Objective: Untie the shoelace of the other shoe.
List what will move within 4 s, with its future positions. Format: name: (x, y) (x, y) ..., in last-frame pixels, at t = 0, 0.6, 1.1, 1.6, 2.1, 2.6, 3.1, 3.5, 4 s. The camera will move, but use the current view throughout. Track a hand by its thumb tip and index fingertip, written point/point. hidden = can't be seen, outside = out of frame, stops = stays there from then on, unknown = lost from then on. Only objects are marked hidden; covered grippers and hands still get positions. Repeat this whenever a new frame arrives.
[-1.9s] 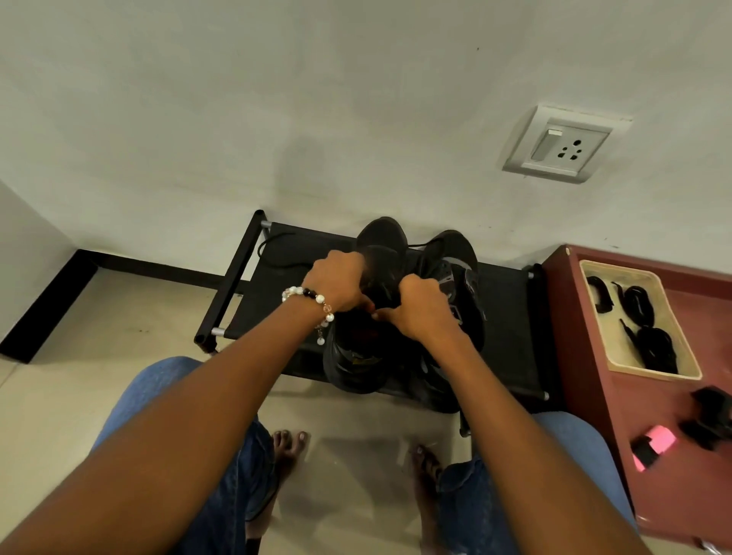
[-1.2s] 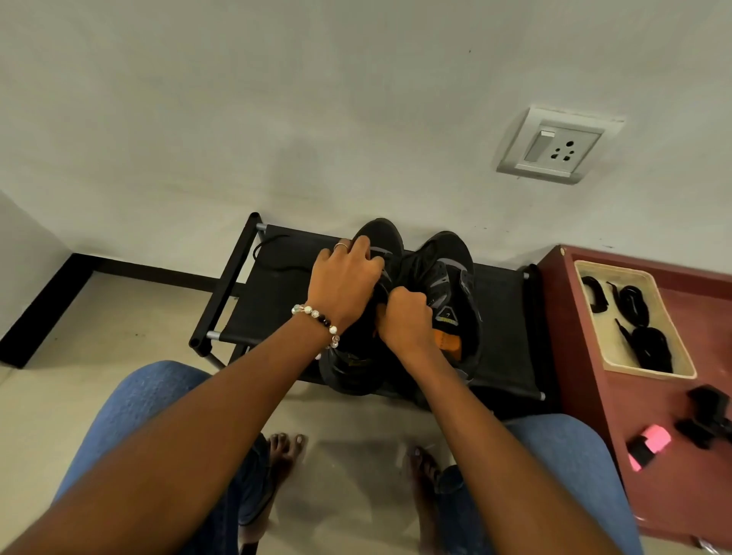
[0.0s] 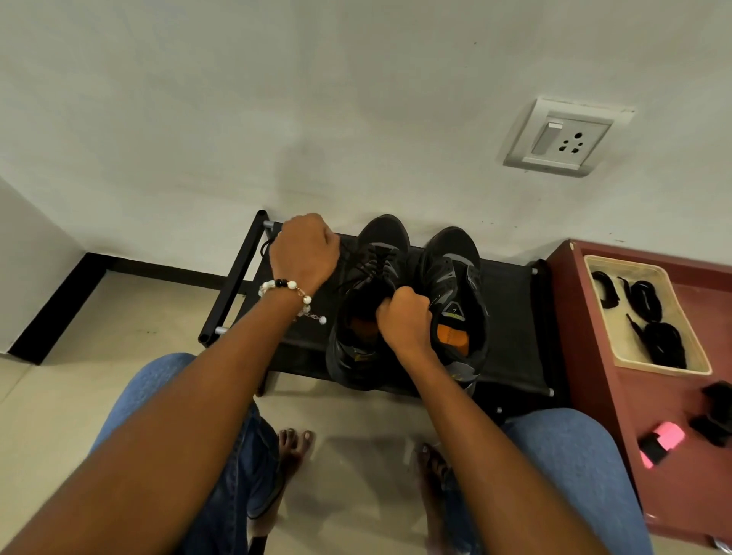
black shoelace: (357, 259) (387, 267) (358, 260) (388, 270) (366, 254) (385, 268) (370, 265) (371, 265) (378, 269)
left hand: (330, 229)/(325, 240) (382, 268)/(377, 266) (342, 210)/(344, 210) (383, 271)/(379, 267) (360, 216)/(357, 216) (379, 276)/(373, 275) (356, 274)/(340, 265) (357, 296)/(343, 299) (357, 292)/(346, 293)
right hand: (391, 295)/(397, 304) (389, 298)/(399, 300) (388, 300)/(397, 298) (389, 302)/(398, 300) (389, 301)/(399, 297) (389, 301)/(400, 298) (386, 291)/(396, 267) (380, 281)/(382, 277) (381, 276)/(379, 257)

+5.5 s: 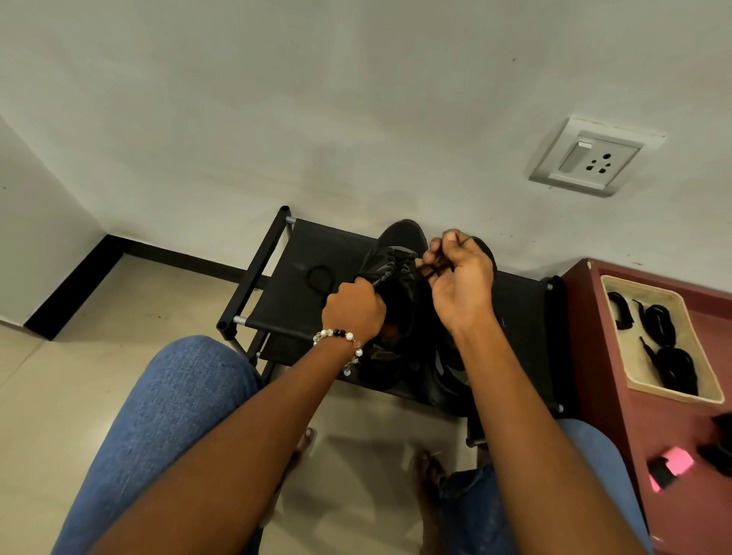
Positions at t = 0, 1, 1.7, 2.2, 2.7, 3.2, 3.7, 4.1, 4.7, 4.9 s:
black shoelace: (426, 264) (402, 265) (422, 284) (412, 268) (411, 268) (391, 261) (406, 266) (398, 262) (395, 263) (400, 253)
left hand: (372, 289)/(361, 294) (372, 289)/(361, 294) (372, 289)/(362, 292) (391, 276)/(389, 258) (389, 280)/(389, 276) (376, 257)/(376, 246) (399, 267)/(392, 273) (387, 243)/(389, 244) (406, 265)/(406, 260) (396, 240)/(404, 243)
right hand: (440, 239)/(440, 238) (400, 270)/(401, 256) (445, 271)/(444, 272) (418, 285)/(423, 274) (410, 302)/(416, 305) stops

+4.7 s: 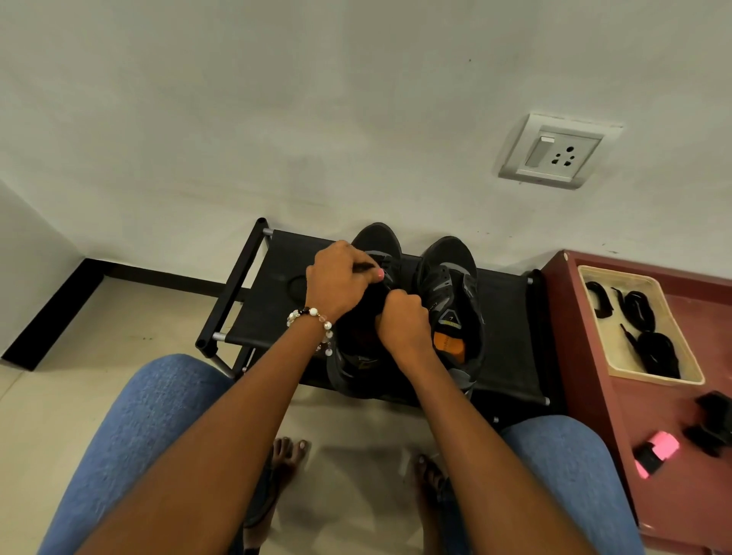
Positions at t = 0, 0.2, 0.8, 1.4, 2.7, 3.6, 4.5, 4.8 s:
black shoelace: (369, 268) (372, 258) (383, 275) (360, 250) (363, 280) (368, 273) (367, 275) (377, 276)
left hand: (381, 269)/(381, 264) (367, 245)/(375, 248) (375, 280)/(377, 273) (345, 227)/(353, 227) (349, 283)/(354, 284) (356, 302)/(346, 289) (350, 293)/(340, 299) (349, 294)/(338, 299)
right hand: (388, 307)/(395, 303) (384, 309)/(395, 303) (388, 308)/(393, 308) (382, 309)/(394, 305) (381, 311)/(394, 306) (382, 287)/(377, 268) (369, 281)/(369, 277) (376, 269)/(369, 277)

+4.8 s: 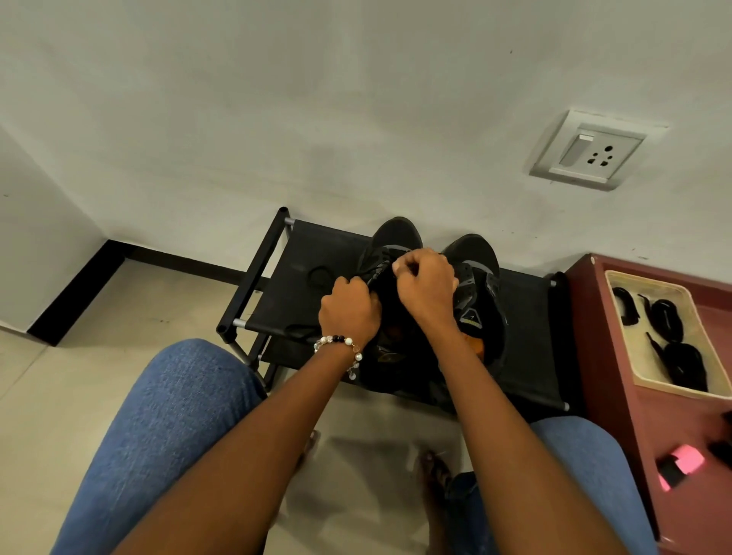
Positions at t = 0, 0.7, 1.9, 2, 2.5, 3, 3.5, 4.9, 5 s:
black shoelace: (400, 270) (395, 273) (424, 261) (415, 262) (393, 271) (402, 267) (405, 268) (404, 268) (394, 264)
left hand: (370, 287)/(358, 291) (370, 286)/(359, 293) (370, 287)/(360, 291) (368, 287)/(359, 290) (371, 285)/(360, 287) (388, 286)/(363, 280) (383, 276)/(384, 269) (389, 257)/(381, 256) (374, 237)/(374, 245)
right hand: (399, 263)/(393, 271) (395, 271)/(390, 277) (441, 239)/(441, 238) (426, 241)/(419, 241) (399, 267)/(397, 278) (416, 270)/(423, 268) (403, 299)/(413, 300) stops

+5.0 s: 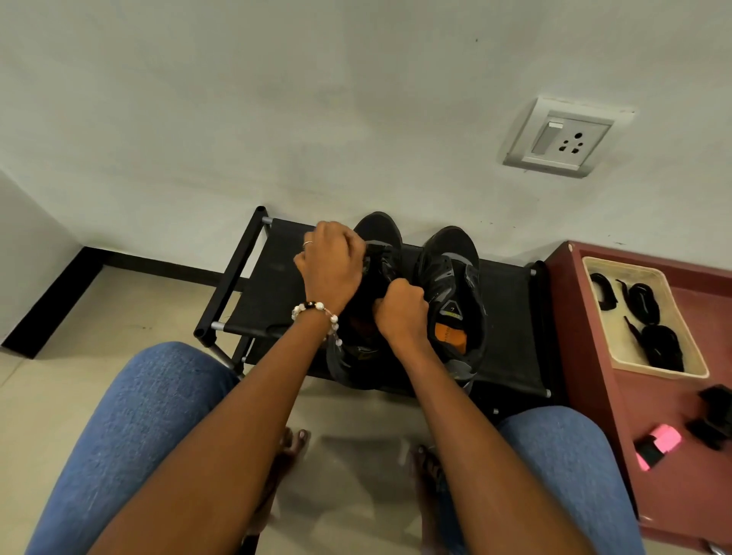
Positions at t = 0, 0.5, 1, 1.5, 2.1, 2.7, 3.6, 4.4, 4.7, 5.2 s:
left hand: (349, 233)/(351, 241) (381, 260)/(385, 247) (366, 247)/(367, 259) (374, 241)/(379, 238) (366, 240)/(371, 245) (375, 262)/(376, 254) (378, 263)/(386, 249) (346, 242)/(348, 254) (329, 254)/(321, 236) (363, 292)/(348, 288)
right hand: (385, 294)/(394, 295) (386, 293)/(395, 295) (385, 294)/(394, 295) (384, 295)/(395, 296) (385, 295)/(395, 296) (388, 292)/(396, 293) (388, 290)/(397, 294) (387, 295)/(397, 295) (382, 288)/(396, 285) (384, 267)/(380, 262)

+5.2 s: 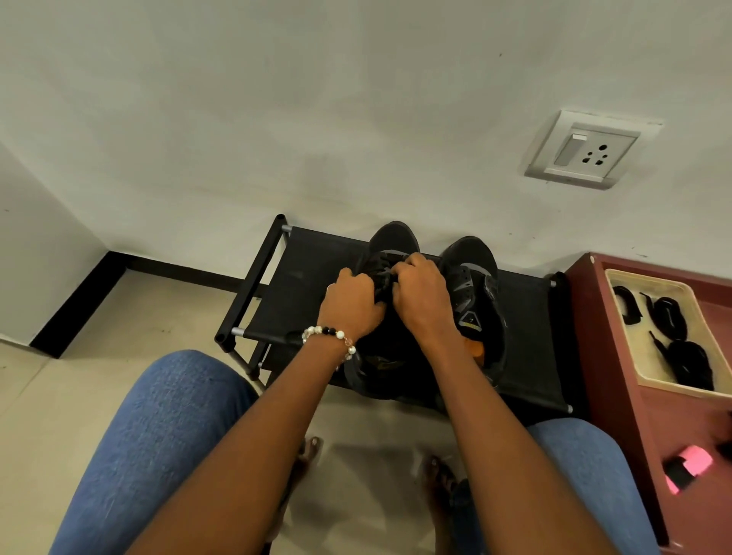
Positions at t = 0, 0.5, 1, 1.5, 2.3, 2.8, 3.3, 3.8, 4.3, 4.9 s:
black shoelace: (388, 274) (383, 270) (392, 270) (413, 251) (403, 251) (390, 270) (409, 249) (387, 275) (397, 267) (410, 272)
left hand: (381, 301)/(365, 296) (365, 289)/(356, 299) stops
right hand: (401, 276)/(398, 271) (400, 258)/(405, 263) (392, 268)/(386, 264) (430, 237)/(425, 233) (420, 240)/(413, 240) (389, 270)/(392, 262) (427, 238)/(420, 235) (388, 272)/(389, 273) (406, 267)/(394, 263) (431, 259)/(423, 257)

